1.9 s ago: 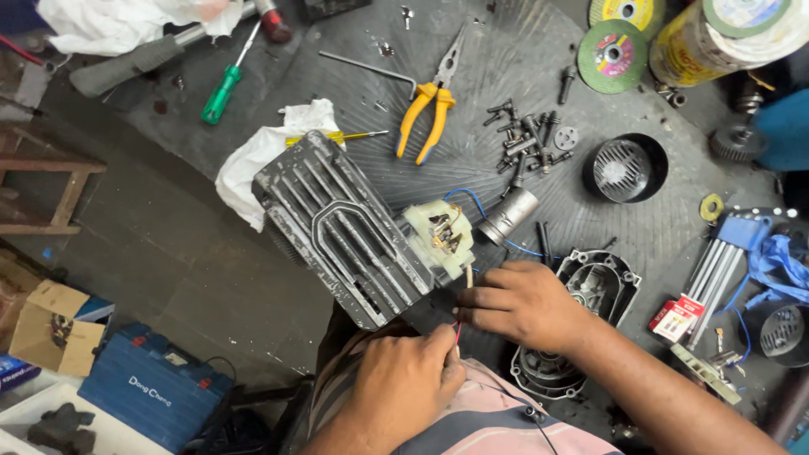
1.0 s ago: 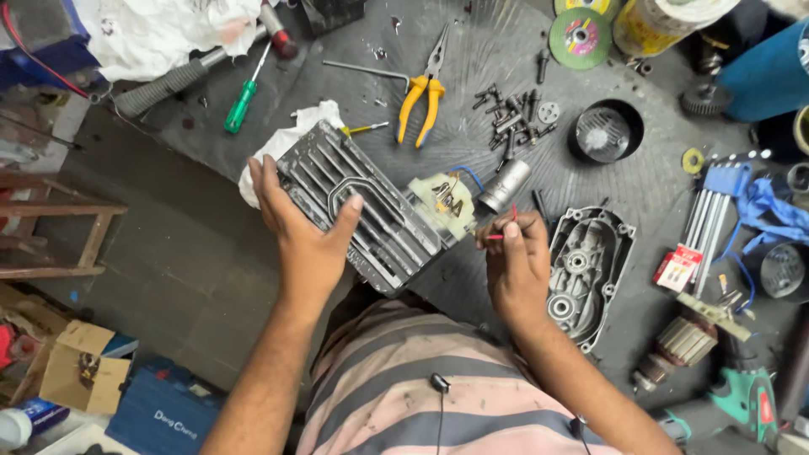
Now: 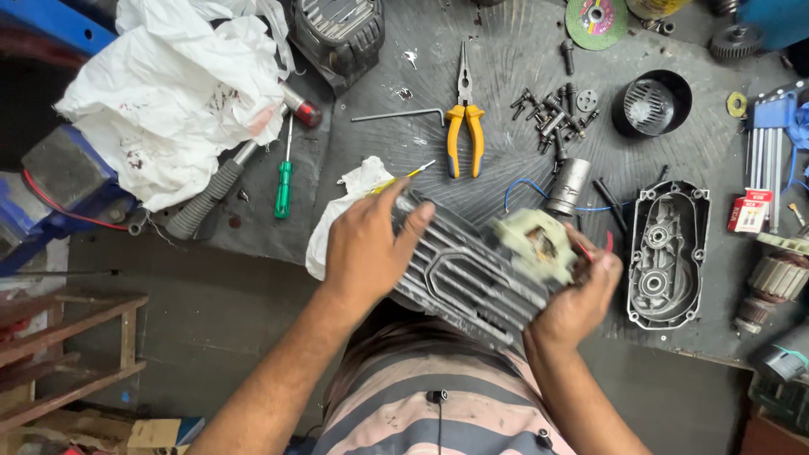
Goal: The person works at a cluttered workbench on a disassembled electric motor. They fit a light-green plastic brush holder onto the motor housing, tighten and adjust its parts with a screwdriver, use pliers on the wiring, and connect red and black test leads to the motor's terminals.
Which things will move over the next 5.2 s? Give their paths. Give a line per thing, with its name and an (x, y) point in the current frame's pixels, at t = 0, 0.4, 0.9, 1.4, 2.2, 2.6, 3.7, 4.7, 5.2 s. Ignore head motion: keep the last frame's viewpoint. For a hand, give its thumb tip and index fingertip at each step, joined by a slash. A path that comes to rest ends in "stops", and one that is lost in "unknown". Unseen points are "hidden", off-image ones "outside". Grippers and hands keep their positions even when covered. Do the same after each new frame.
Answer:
grey finned motor housing with light-green brush holder and short cable: (470, 272) (493, 248) (484, 232) stops
yellow-handled needle-nose pliers: (465, 114) (465, 114) (460, 71) (488, 169) (538, 340) (538, 331) (532, 297) (538, 310) (542, 293)
left hand: (427, 210)/(404, 183) (414, 235)/(417, 181) (489, 124)/(443, 118) (498, 31)/(477, 40) (546, 364)/(500, 351) (548, 358)/(518, 336) (556, 313)/(546, 299) (551, 336)/(539, 318) (583, 316)/(551, 310)
right hand: (611, 261)/(584, 243) (631, 318)/(624, 307) (580, 324)/(571, 324) (587, 334)/(591, 331) (580, 330)/(560, 330) (573, 334)/(564, 336) (573, 322)/(608, 304) (590, 334)/(583, 319) (566, 314)/(572, 289)

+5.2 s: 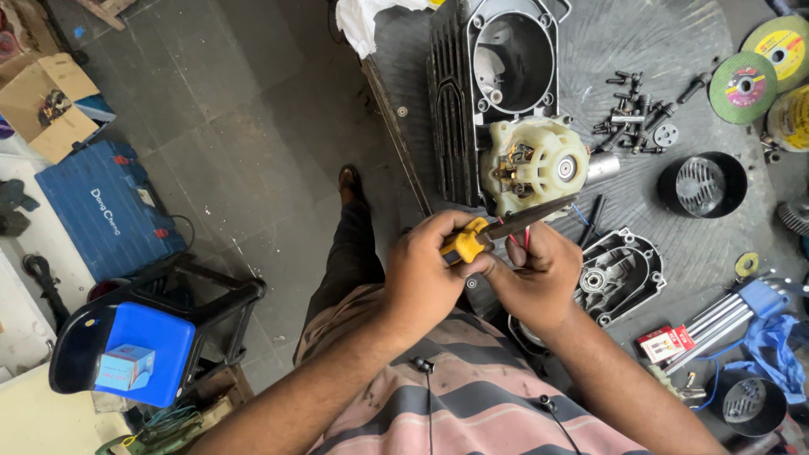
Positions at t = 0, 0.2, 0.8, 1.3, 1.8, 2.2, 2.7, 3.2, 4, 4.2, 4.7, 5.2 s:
yellow-handled needle-nose pliers: (473, 238) (433, 220) (370, 173) outside outside stops
left hand: (489, 259)/(475, 229) (465, 213)/(459, 211) (387, 179)/(360, 163) (417, 41)/outside (505, 286)/(496, 280) (522, 276)/(515, 263) (525, 278)/(514, 264) (522, 269)/(511, 255) (521, 278)/(508, 262) (519, 283)/(507, 271) (520, 282)/(526, 284) (546, 295)/(545, 295)
right hand: (477, 253)/(504, 238) (489, 235)/(528, 263) (554, 287)/(570, 298) (555, 306)/(560, 305) (498, 316)/(506, 307) (519, 295)/(530, 283) (531, 258)/(537, 260) (521, 237)/(526, 237) (538, 278)/(534, 292) (531, 302)/(516, 308) (539, 299)/(529, 316) (538, 316)/(551, 320)

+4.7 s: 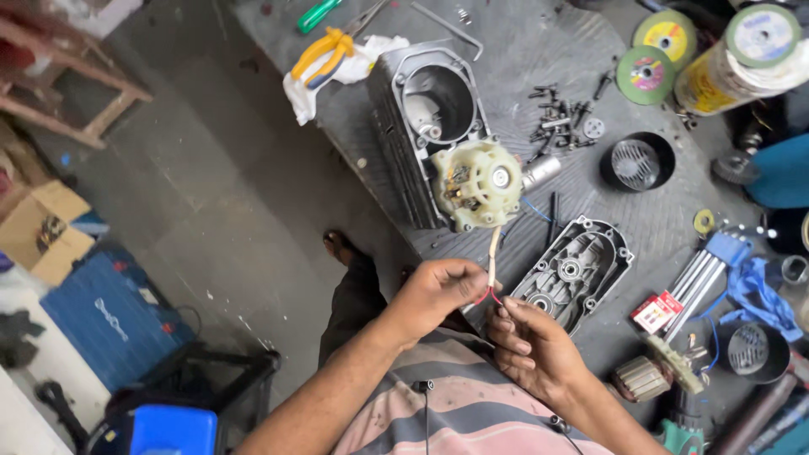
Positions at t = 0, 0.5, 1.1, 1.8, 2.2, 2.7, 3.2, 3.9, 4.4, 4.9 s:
left hand: (485, 285)/(494, 287) (515, 293)/(515, 293) (474, 301)/(477, 300) (469, 292)/(469, 292) (478, 296)/(479, 295) (479, 294)/(480, 291) (479, 293)/(480, 291) (477, 292)/(477, 290) (485, 289)/(492, 290) (488, 274)/(490, 289)
right hand: (513, 299)/(509, 317) (515, 315)/(529, 315) (458, 314)/(474, 310) (485, 320)/(498, 318) (487, 323)/(489, 323) (492, 325)/(506, 322) (477, 330)/(483, 318) (492, 315)/(486, 310) (489, 312)/(495, 303) (479, 308)/(480, 311)

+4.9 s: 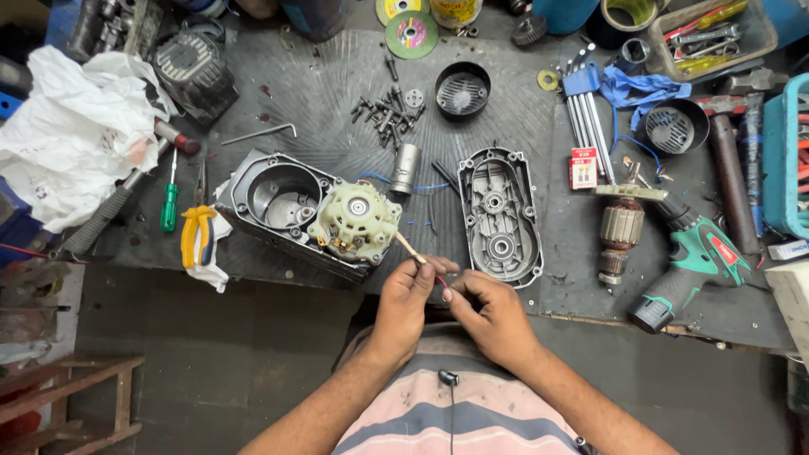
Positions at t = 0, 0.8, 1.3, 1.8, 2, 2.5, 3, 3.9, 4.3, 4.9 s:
grey finned motor housing with light-green brush holder and short cable: (311, 215) (311, 215) (311, 215) (311, 215) (311, 215) (318, 216) (320, 236) (299, 261) (289, 279) (299, 263)
left hand: (428, 264)/(442, 273) (447, 281)/(447, 277) (451, 283)/(451, 271) (318, 341)/(312, 301) (234, 272)/(205, 243) (228, 164)/(247, 150) (235, 197)/(236, 161) (207, 229)/(237, 197) (196, 247)/(225, 222) (218, 248)/(235, 207)
right hand: (447, 294)/(452, 295) (459, 307)/(472, 286) (470, 274)/(470, 299) (546, 253)/(530, 271) (529, 245)/(516, 261) (426, 322)/(412, 317) (424, 277)/(370, 301) (381, 287)/(357, 285) (350, 340)/(341, 332) (345, 347)/(392, 290)

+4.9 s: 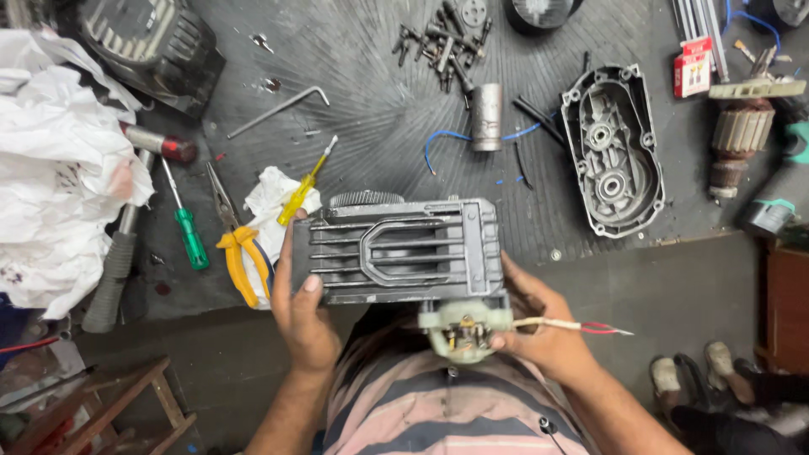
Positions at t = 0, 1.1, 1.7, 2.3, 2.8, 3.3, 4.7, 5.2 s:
grey finned motor housing with light-green brush holder and short cable: (402, 263) (392, 219) (398, 207) stops
red and black test leads with plug: (28, 345) (28, 345) (28, 345) outside outside (457, 375) (470, 397) (502, 325)
left hand: (314, 281)/(299, 217) (308, 237)/(281, 167) (127, 321)/(68, 320) outside outside (419, 426)/(415, 407) outside outside
right hand: (492, 342)/(496, 257) (552, 276)/(551, 265) (555, 234)/(542, 239) (571, 281)/(574, 258) (524, 384)/(538, 383) (455, 353)/(414, 376) unknown

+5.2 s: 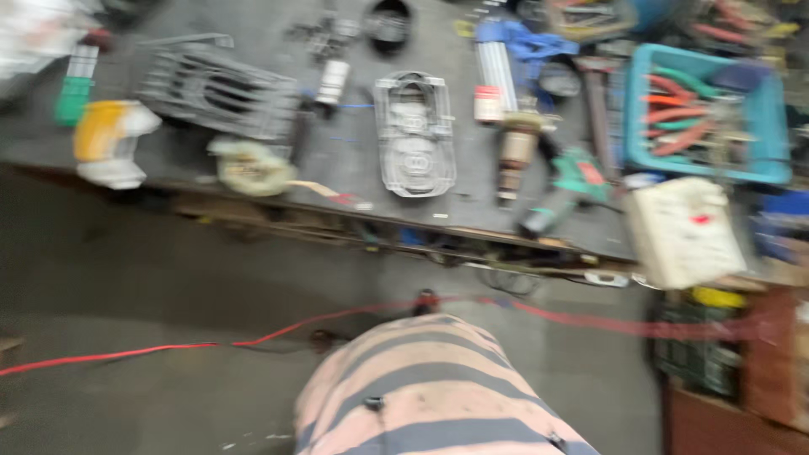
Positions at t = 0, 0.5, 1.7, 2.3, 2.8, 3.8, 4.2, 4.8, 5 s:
red and black test leads with plug: (341, 315) (368, 286) (323, 268) (354, 255) (371, 235) (393, 214) (395, 201) (385, 196) (382, 199)

